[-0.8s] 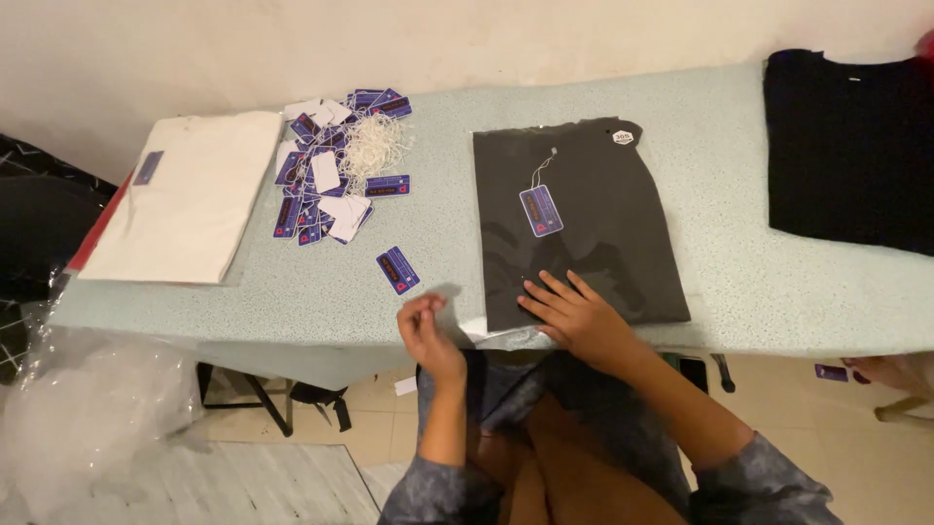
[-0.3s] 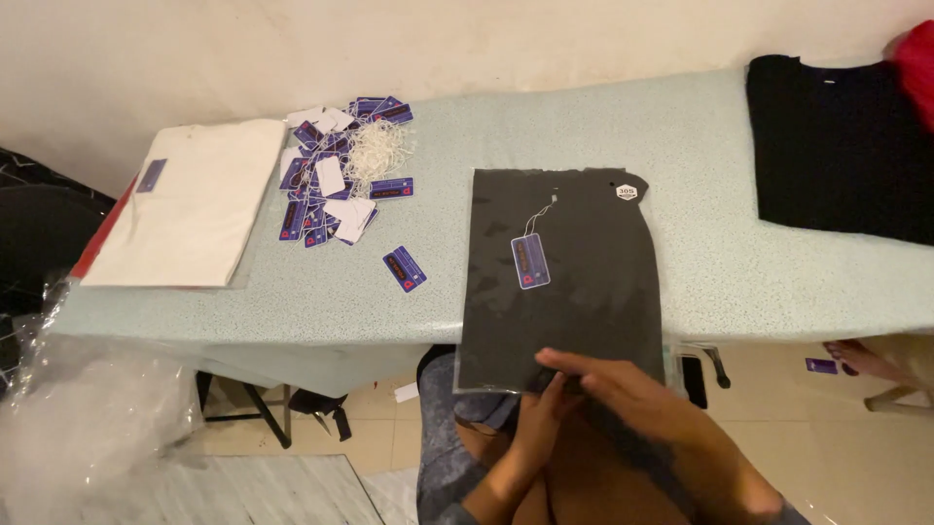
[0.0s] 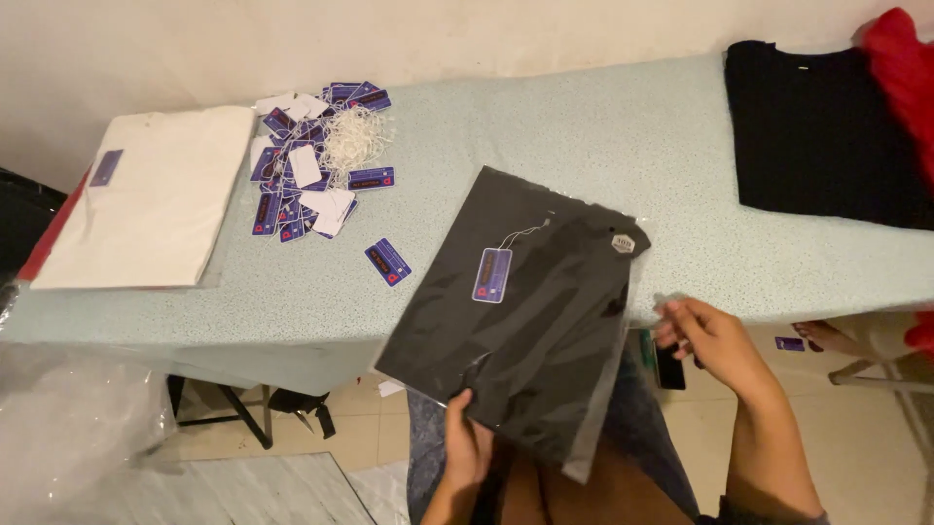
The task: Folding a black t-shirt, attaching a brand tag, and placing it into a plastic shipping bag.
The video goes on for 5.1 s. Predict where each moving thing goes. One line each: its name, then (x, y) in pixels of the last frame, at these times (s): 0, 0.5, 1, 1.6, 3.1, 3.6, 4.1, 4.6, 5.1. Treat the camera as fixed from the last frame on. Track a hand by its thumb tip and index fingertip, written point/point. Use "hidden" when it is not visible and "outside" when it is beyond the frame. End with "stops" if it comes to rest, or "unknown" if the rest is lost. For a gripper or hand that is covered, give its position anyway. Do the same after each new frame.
black t-shirt in clear plastic bag: (514, 314) (487, 305) (488, 309) (498, 312) (322, 284) (161, 185) (152, 196) (139, 192) (139, 192)
left hand: (468, 392)/(486, 367) (460, 412)/(488, 395) (485, 432)/(501, 425) (451, 408)/(443, 388) (322, 398)/(325, 384) (185, 258)/(158, 257) (174, 284)/(149, 290) (216, 262)/(176, 248) (196, 252)/(145, 243)
right hand: (674, 307)/(656, 315) (623, 310)/(601, 333) (636, 293)/(641, 274) (635, 285)/(637, 255) (390, 210)/(365, 196) (351, 254)/(346, 214) (522, 297)/(506, 260) (581, 253)/(587, 226) (559, 266)/(563, 239)

